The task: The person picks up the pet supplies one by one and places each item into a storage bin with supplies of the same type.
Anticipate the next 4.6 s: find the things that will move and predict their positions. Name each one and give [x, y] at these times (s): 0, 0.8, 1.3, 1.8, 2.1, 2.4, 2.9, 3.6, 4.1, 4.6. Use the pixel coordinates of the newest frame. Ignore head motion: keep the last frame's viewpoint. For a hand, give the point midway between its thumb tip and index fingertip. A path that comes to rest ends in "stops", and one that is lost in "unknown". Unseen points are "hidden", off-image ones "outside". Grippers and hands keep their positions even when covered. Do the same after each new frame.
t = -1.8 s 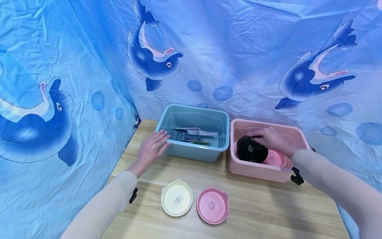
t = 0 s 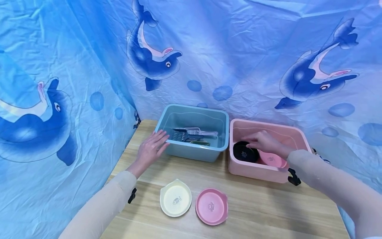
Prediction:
right hand: [242, 144] [239, 147] [233, 160] [228, 175] [228, 179] [228, 184] [228, 188] [221, 195] stops

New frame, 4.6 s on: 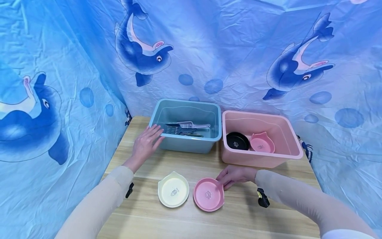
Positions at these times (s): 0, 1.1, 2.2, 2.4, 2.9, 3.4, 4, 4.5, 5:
pink cat-ear pet bowl: [208, 195] [217, 196] [253, 159] [258, 149] [260, 137] [256, 138] [245, 142] [243, 141] [241, 141]
right hand: [214, 185] [220, 183] [252, 142] [257, 133] [258, 123] [253, 125] [242, 131] unknown

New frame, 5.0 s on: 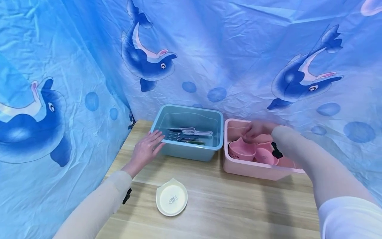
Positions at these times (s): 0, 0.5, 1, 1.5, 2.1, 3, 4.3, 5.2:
cream cat-ear pet bowl: [172, 199] [172, 199] [172, 199] [172, 199] [172, 199] [172, 199] [173, 200] [191, 202]

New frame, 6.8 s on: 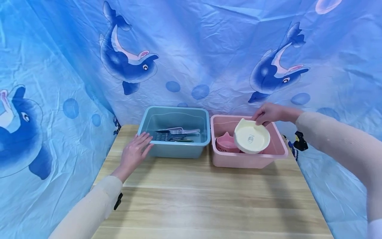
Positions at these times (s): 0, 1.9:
cream cat-ear pet bowl: [251, 137] [254, 149]

